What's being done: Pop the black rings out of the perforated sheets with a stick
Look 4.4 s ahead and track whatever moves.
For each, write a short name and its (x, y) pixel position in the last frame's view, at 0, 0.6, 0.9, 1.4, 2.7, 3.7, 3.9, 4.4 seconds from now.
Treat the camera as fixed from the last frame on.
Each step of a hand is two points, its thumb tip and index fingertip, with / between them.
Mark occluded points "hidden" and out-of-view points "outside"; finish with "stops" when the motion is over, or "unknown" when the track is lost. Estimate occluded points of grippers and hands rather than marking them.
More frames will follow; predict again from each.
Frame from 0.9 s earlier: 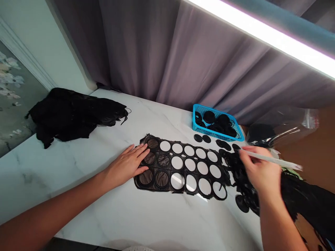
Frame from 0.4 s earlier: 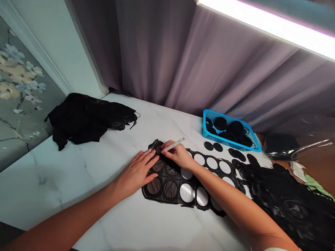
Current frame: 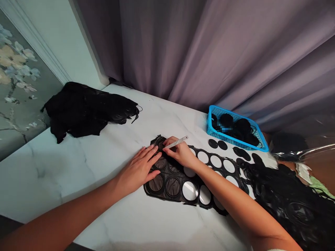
white stick: (175, 143) (182, 150) (174, 160) (173, 165) (181, 174) (194, 190) (193, 191) (209, 162)
stack of black fabric discs: hidden (171, 156) (163, 171) (164, 174) (176, 174) (175, 192) (174, 191) (189, 160)
left hand: (160, 170)/(162, 154) (156, 179)/(159, 163) (153, 192)/(159, 173) (153, 192)/(159, 173) (163, 199)/(173, 181) (162, 218)/(175, 199) (162, 217)/(175, 200) (159, 218)/(171, 200)
right hand: (163, 151)/(164, 153) (171, 152)/(170, 155) (161, 166)/(163, 171) (159, 170)/(160, 174) (176, 171)/(176, 175) (178, 194)/(184, 202) (176, 197)/(181, 204) (193, 160)/(192, 164)

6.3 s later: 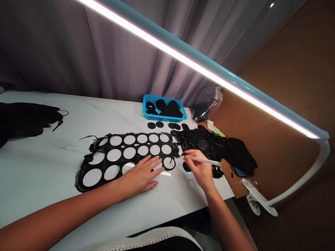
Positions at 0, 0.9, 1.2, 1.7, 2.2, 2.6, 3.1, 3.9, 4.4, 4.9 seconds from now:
white stick: (204, 160) (183, 169) (200, 153) (189, 147) (180, 151) (174, 157) (189, 129) (178, 138) (177, 138) (177, 135)
bunch of thin black rings: hidden hidden hidden hidden (166, 149) (166, 150) (174, 133) (165, 138) (164, 138) (172, 133)
left hand: (157, 181)/(164, 170) (159, 182)/(167, 170) (159, 182)/(166, 169) (161, 176)/(165, 163) (162, 176)/(166, 163) (161, 176)/(166, 163) (162, 173)/(167, 159) (162, 161)/(165, 149) stops
right hand: (189, 155)/(187, 159) (169, 168)/(170, 172) (190, 148)/(189, 151) (178, 142)/(177, 145) (168, 153)/(170, 156) (167, 156)/(166, 158) (179, 130)/(179, 133) (166, 141)/(168, 144) (166, 141)/(167, 143) (176, 131)/(174, 133)

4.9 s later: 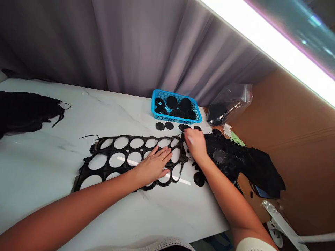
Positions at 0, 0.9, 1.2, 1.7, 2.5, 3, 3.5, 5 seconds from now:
white stick: (189, 139) (176, 143) (176, 143) (170, 159) (182, 153) (177, 161) (196, 138) (215, 157)
bunch of thin black rings: (183, 137) (162, 144) (162, 144) (161, 144) (162, 156) (161, 159) (188, 138) (207, 146)
left hand: (169, 169)/(173, 156) (160, 170)/(162, 157) unknown
right hand: (188, 135)/(185, 137) (163, 148)/(164, 150) (163, 148)/(164, 150) (161, 153)/(158, 153) (166, 156)/(170, 161) (164, 163)/(169, 168) (190, 138)/(189, 141) (198, 152)/(198, 155)

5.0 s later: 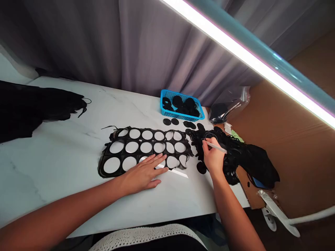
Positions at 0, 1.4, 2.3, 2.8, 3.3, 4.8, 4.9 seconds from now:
white stick: (216, 146) (197, 141) (172, 151) (173, 152) (181, 138) (169, 133) (168, 134)
bunch of thin black rings: (208, 137) (179, 139) (158, 149) (158, 149) (172, 136) (159, 135) (159, 136)
left hand: (160, 181)/(169, 170) (148, 187)/(157, 173) (152, 173)/(157, 159) (151, 174)/(157, 160) (150, 173)/(157, 160) (157, 165)/(160, 152) (157, 166)/(160, 152)
right hand: (201, 142)/(201, 145) (182, 139)/(185, 143) (158, 153)/(164, 157) (159, 153)/(163, 157) (175, 136)/(174, 139) (158, 139)/(162, 141) (158, 139)/(162, 141)

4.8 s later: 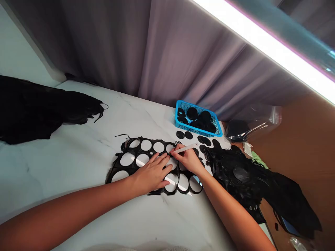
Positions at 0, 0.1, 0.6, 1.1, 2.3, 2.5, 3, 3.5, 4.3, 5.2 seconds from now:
white stick: (184, 149) (184, 149) (186, 156) (186, 154) (179, 142) (178, 140) (170, 148) (192, 134) (156, 146) (173, 124)
bunch of thin black rings: (173, 149) (173, 149) (172, 149) (172, 149) (175, 142) (164, 145) (159, 147) (186, 129) (144, 146) (166, 121)
left hand: (168, 182)/(172, 168) (168, 183)/(172, 168) (168, 182)/(173, 168) (169, 183)/(173, 168) (152, 173)/(156, 156) (153, 173)/(156, 156) (153, 173)/(156, 157) (154, 173)/(156, 158) (142, 174)/(142, 155) (142, 174)/(142, 156)
right hand: (172, 153)/(176, 155) (172, 153)/(176, 156) (173, 154)/(176, 158) (172, 155)/(175, 160) (177, 140)/(182, 140) (164, 146)/(169, 148) (158, 152)/(163, 155) (186, 132)/(186, 136) (143, 150)/(148, 154) (168, 123)/(167, 127)

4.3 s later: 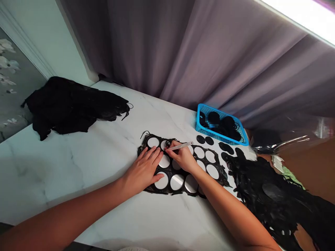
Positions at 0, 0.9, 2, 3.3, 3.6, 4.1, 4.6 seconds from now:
white stick: (180, 146) (197, 125) (165, 142) (167, 143) (171, 142) (170, 144) (163, 164)
bunch of thin black rings: (167, 145) (190, 122) (151, 142) (152, 142) (154, 141) (156, 141) (153, 142)
left hand: (163, 172)/(164, 154) (164, 173)/(164, 155) (153, 170)/(152, 154) (153, 169)/(153, 154) (153, 169)/(154, 154) (153, 170)/(152, 154) (152, 170)/(152, 157)
right hand: (167, 149)/(172, 154) (191, 125)/(191, 128) (153, 147)/(158, 150) (154, 148)/(159, 151) (156, 146)/(162, 150) (155, 148)/(158, 151) (154, 151)/(156, 155)

